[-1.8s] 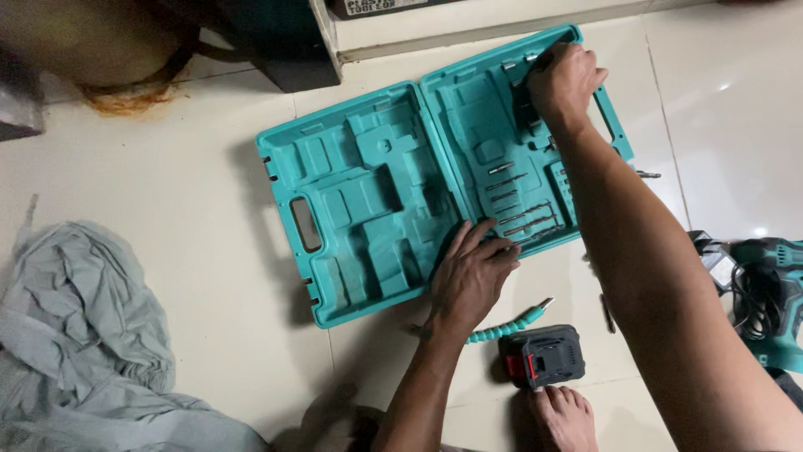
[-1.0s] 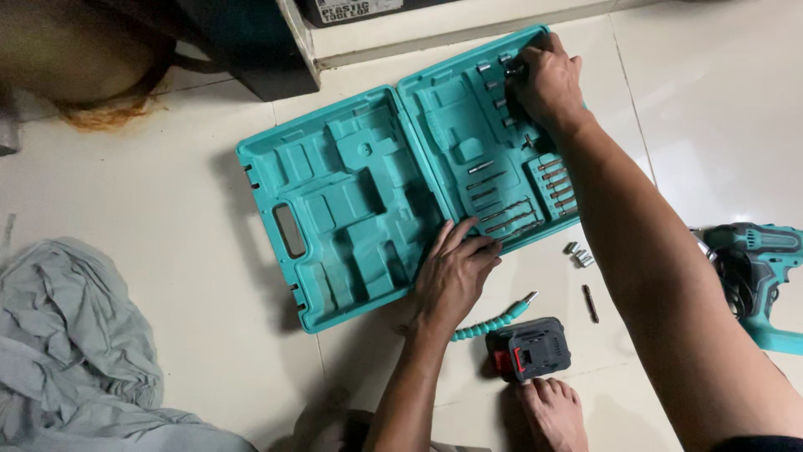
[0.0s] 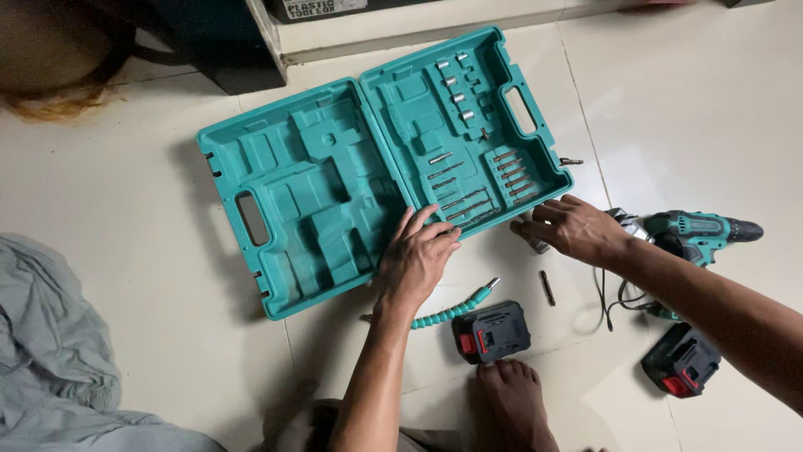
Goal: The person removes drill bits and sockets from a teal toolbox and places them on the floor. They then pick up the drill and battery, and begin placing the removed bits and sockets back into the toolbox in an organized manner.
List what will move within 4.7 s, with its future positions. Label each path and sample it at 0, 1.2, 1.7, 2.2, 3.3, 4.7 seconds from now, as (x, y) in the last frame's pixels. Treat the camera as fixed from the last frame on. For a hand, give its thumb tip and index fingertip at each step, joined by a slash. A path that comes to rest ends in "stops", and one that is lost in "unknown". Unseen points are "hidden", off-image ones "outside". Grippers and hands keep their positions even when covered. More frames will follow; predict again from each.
smallest chrome socket: (462, 56) (464, 53) (464, 52) (508, 227) (520, 227) (520, 227)
right hand: (548, 236)/(515, 224) (465, 48)/(474, 41) (460, 55)/(469, 44) (512, 237)/(510, 222) (489, 143)/(502, 140) (466, 120)/(472, 112)

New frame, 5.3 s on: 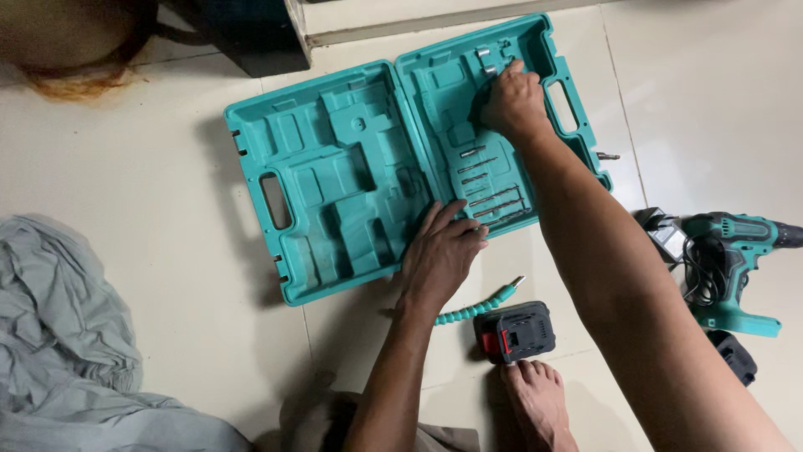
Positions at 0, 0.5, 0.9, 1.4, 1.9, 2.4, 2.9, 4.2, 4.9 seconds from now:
largest chrome socket: (492, 105) (504, 112) (554, 263) (558, 269) stops
large chrome socket: (491, 89) (491, 89) (491, 89) (491, 89) (491, 88) (488, 89) (490, 88) (552, 259) (545, 256)
right hand: (482, 109)/(516, 71) (507, 132)/(510, 105) (552, 267)/(547, 251) (546, 210)/(551, 197) (484, 87)/(496, 86) (486, 97)/(495, 85) (492, 82)/(499, 58) (545, 266)/(555, 265) (497, 98)/(516, 88)

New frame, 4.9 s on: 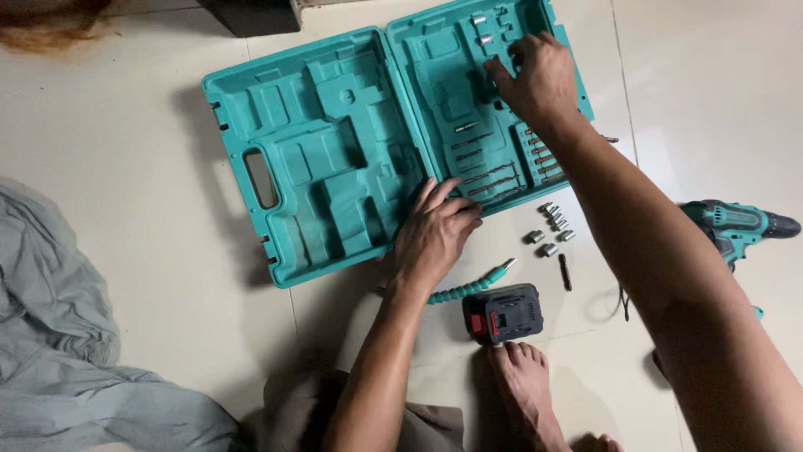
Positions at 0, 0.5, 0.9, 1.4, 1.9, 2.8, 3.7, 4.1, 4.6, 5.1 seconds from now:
medium chrome socket: (486, 39) (490, 34) hidden hidden hidden hidden (524, 228) (532, 226) stops
right hand: (493, 65)/(514, 54) (492, 36)/(501, 32) (479, 56)/(491, 24) (477, 49)/(489, 20) (472, 39)/(486, 3) (472, 38)/outside (522, 239)/(526, 227) (520, 156)/(534, 149) (477, 11)/(487, 1) (469, 12)/outside

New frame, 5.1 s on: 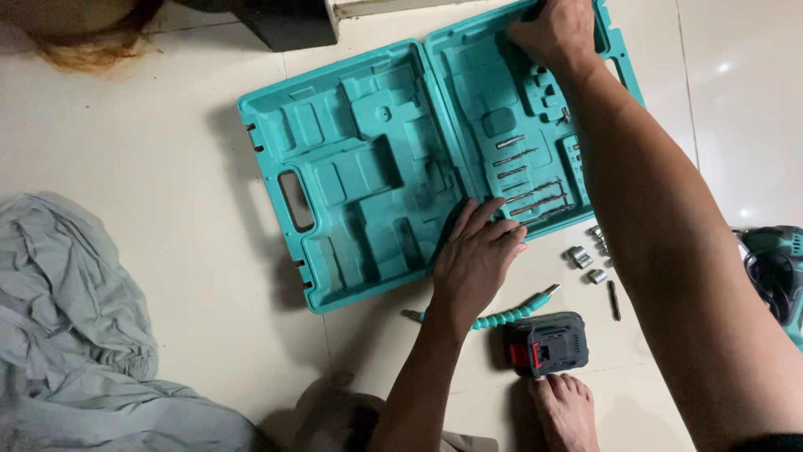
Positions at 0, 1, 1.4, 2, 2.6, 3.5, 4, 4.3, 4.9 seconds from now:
medium chrome socket: hidden (521, 18) (532, 76) (569, 243) stops
short dark socket adapter: (566, 116) (566, 116) (566, 116) (566, 116) (566, 116) (570, 115) (565, 111) (565, 111) (639, 233)
right hand: (517, 23)/(529, 5) (522, 14)/(527, 10) (541, 66)/(534, 63) (577, 258)/(575, 241) (587, 225)/(593, 216) (569, 120)/(588, 122) (554, 123)/(583, 106) (553, 132)/(577, 117) (635, 236)/(647, 235)

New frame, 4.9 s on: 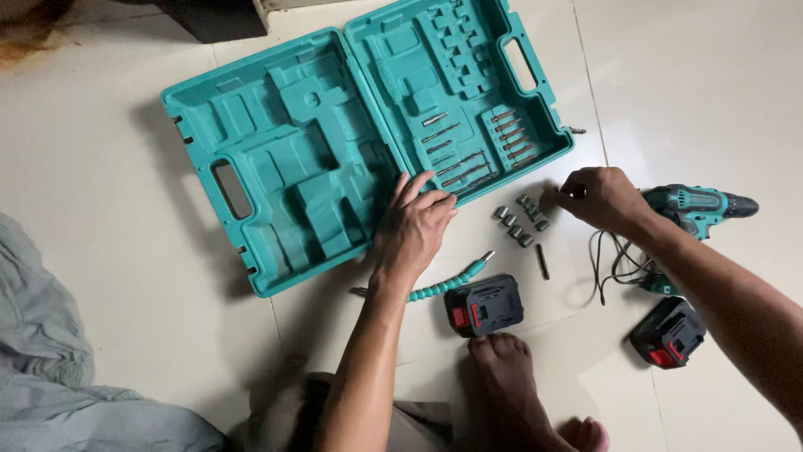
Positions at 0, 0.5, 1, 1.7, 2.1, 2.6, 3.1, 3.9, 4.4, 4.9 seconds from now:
long twist drill bit: (464, 175) (464, 175) (464, 175) (459, 177) (460, 177) (482, 208) (460, 229) stops
long dark drill bit: (473, 186) (473, 186) (473, 186) (473, 186) (473, 186) (473, 186) (473, 186) (461, 189) (459, 193) (458, 197)
right hand: (554, 196)/(564, 195) (560, 155)/(564, 155) (480, 167)/(488, 156) (472, 172)/(481, 158) (469, 174)/(480, 165) (493, 201)/(499, 198) (474, 235)/(474, 222) (469, 178)/(473, 169) (462, 180)/(467, 173) (458, 192)/(466, 187)

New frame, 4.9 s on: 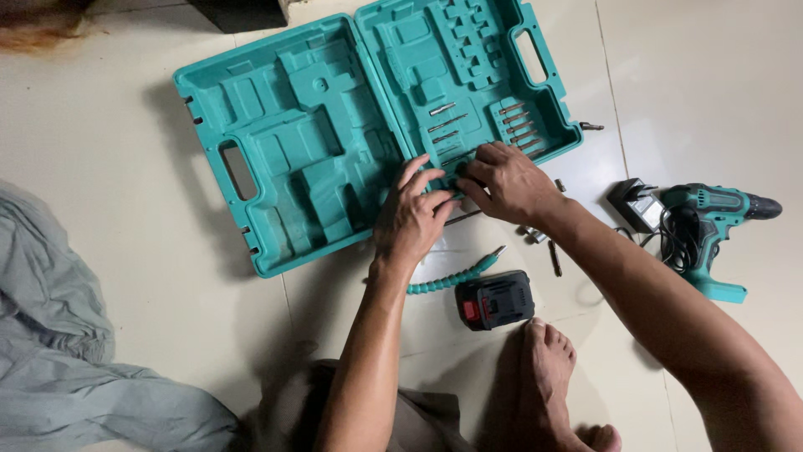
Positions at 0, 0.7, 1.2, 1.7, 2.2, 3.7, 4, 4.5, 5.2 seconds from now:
long twist drill bit: (465, 216) (465, 216) (465, 216) (465, 216) (465, 216) (473, 239) (480, 234) (476, 227) (468, 232)
long dark drill bit: (465, 188) (475, 226) (476, 224) (476, 224) (476, 224) (476, 245) (478, 242) (479, 235) (471, 244)
thin twist drill bit: (462, 156) (462, 156) (460, 155) (462, 155) (475, 218) (467, 200) (476, 223) (468, 212) (466, 212)
left hand: (455, 202)/(450, 195) (434, 199)/(442, 191) (454, 207)/(441, 198) (454, 209)/(444, 198) (452, 209)/(442, 198) (441, 228)/(455, 205) (443, 225)/(455, 217) (459, 239)/(458, 235) (427, 198)/(417, 164)
right hand: (465, 184)/(474, 179) (485, 232)/(479, 217) (461, 161)/(474, 137) (453, 163)/(468, 143) (483, 228)/(484, 215) (486, 246)/(478, 235) (491, 243)/(482, 232) (483, 215)/(475, 207) (450, 122)/(463, 102)

